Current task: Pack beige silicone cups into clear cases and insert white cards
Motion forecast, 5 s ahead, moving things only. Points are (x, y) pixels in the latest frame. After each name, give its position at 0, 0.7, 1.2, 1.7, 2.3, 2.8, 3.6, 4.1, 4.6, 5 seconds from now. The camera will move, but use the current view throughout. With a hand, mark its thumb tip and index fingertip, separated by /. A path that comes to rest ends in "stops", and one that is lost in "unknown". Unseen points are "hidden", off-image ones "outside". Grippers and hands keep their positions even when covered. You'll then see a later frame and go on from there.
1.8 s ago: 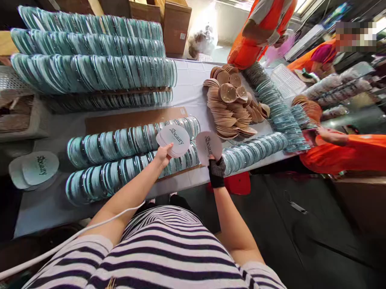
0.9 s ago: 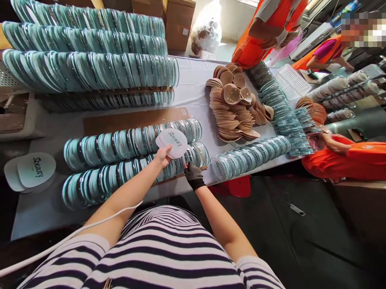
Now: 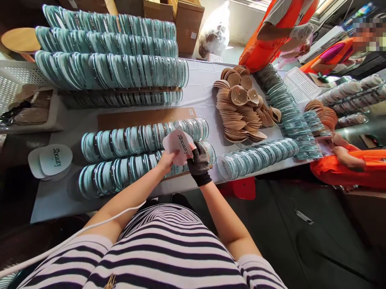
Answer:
stack of white oval cards: (174, 147) (168, 141) (169, 141) (170, 142) (162, 148) (165, 149) (155, 142) stops
white oval card: (182, 145) (181, 167) hidden hidden hidden hidden hidden hidden hidden hidden
white oval card: hidden hidden hidden hidden (171, 147) (175, 149) (174, 184) (171, 170) (170, 168) hidden
left hand: (180, 151)/(178, 147) (168, 144)/(167, 139) (168, 147)/(168, 139) (170, 147)/(170, 139) (169, 152)/(167, 147) (172, 154)/(170, 149) (155, 145)/(154, 141) stops
right hand: (188, 154)/(189, 143) (185, 176)/(185, 174) (180, 169)/(179, 168) (184, 158)/(184, 160) (179, 154)/(183, 144) (183, 157)/(187, 146) (178, 191)/(178, 184) (176, 174)/(177, 175) (175, 174)/(175, 175) (165, 172)/(166, 173)

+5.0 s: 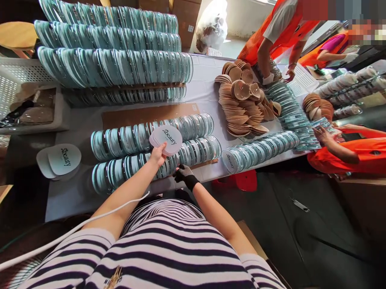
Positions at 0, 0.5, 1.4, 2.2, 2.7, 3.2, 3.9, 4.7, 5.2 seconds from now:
stack of white oval cards: (166, 140) (166, 140) (165, 139) (148, 142) (145, 143) (148, 143) (144, 148) (138, 144) (139, 146)
white oval card: hidden hidden hidden hidden hidden hidden (153, 147) (156, 172) hidden
left hand: (166, 143)/(164, 138) (167, 144)/(164, 138) (166, 143)/(164, 138) (148, 145)/(146, 141) (148, 147)/(147, 143) (151, 146)/(152, 143) (151, 150)/(148, 145) (138, 145)/(136, 142) (139, 147)/(137, 143)
right hand: (175, 167)/(175, 169) (176, 158)/(176, 164) (174, 161)/(175, 164) (187, 160)/(189, 158) (164, 172)/(169, 170) (167, 172)/(167, 175) (161, 151)/(162, 140) (157, 180)/(159, 176) (157, 176)/(156, 177)

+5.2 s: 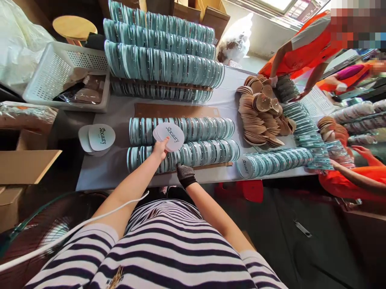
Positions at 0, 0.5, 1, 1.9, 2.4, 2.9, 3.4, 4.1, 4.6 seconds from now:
stack of white oval cards: (169, 136) (170, 138) (154, 150) (147, 138) (148, 139) (145, 141) (128, 137) (131, 141) (131, 141)
white oval card: hidden hidden (175, 144) (166, 165) hidden hidden hidden hidden hidden
white oval card: hidden hidden hidden hidden hidden hidden (165, 160) (153, 167) hidden
left hand: (169, 137)/(167, 134) (171, 139)/(168, 137) (157, 148)/(153, 145) (147, 139)/(145, 136) (147, 140)/(146, 137) (147, 141)/(145, 139) (129, 139)/(127, 137) (131, 140)/(128, 138) (131, 141)/(129, 139)

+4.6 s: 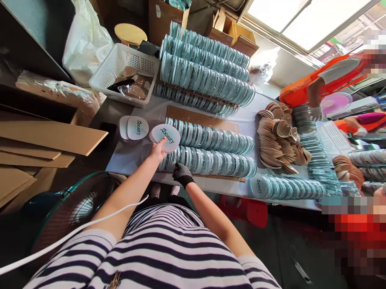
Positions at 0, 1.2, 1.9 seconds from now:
stack of white oval cards: (165, 137) (166, 132) (157, 133)
left hand: (166, 138)/(164, 136) (168, 138)/(165, 136) (160, 135)/(156, 131)

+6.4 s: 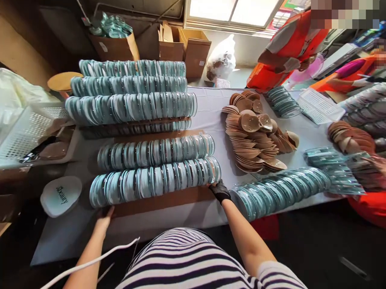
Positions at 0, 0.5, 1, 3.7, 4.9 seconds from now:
brown cardboard sheet: (158, 175) (157, 175) (180, 175) stops
row of clear cases: (280, 192) (280, 192) (299, 204) (305, 199) (306, 192)
stack of beige silicone cups: (261, 165) (261, 165) (261, 165) (261, 165) (269, 168)
right hand: (208, 185)/(216, 181) (206, 196)/(211, 186) (259, 236)/(250, 228) (341, 185)/(338, 189) (275, 171)/(266, 170)

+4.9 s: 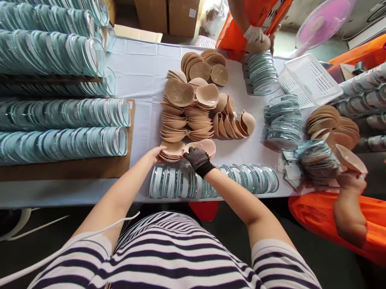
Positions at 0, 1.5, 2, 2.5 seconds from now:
stack of beige silicone cups: (187, 151) (174, 155) (177, 145) (174, 153)
right hand: (188, 154)/(184, 152) (194, 150)/(190, 143) (198, 141)/(193, 135) (195, 149)/(194, 138)

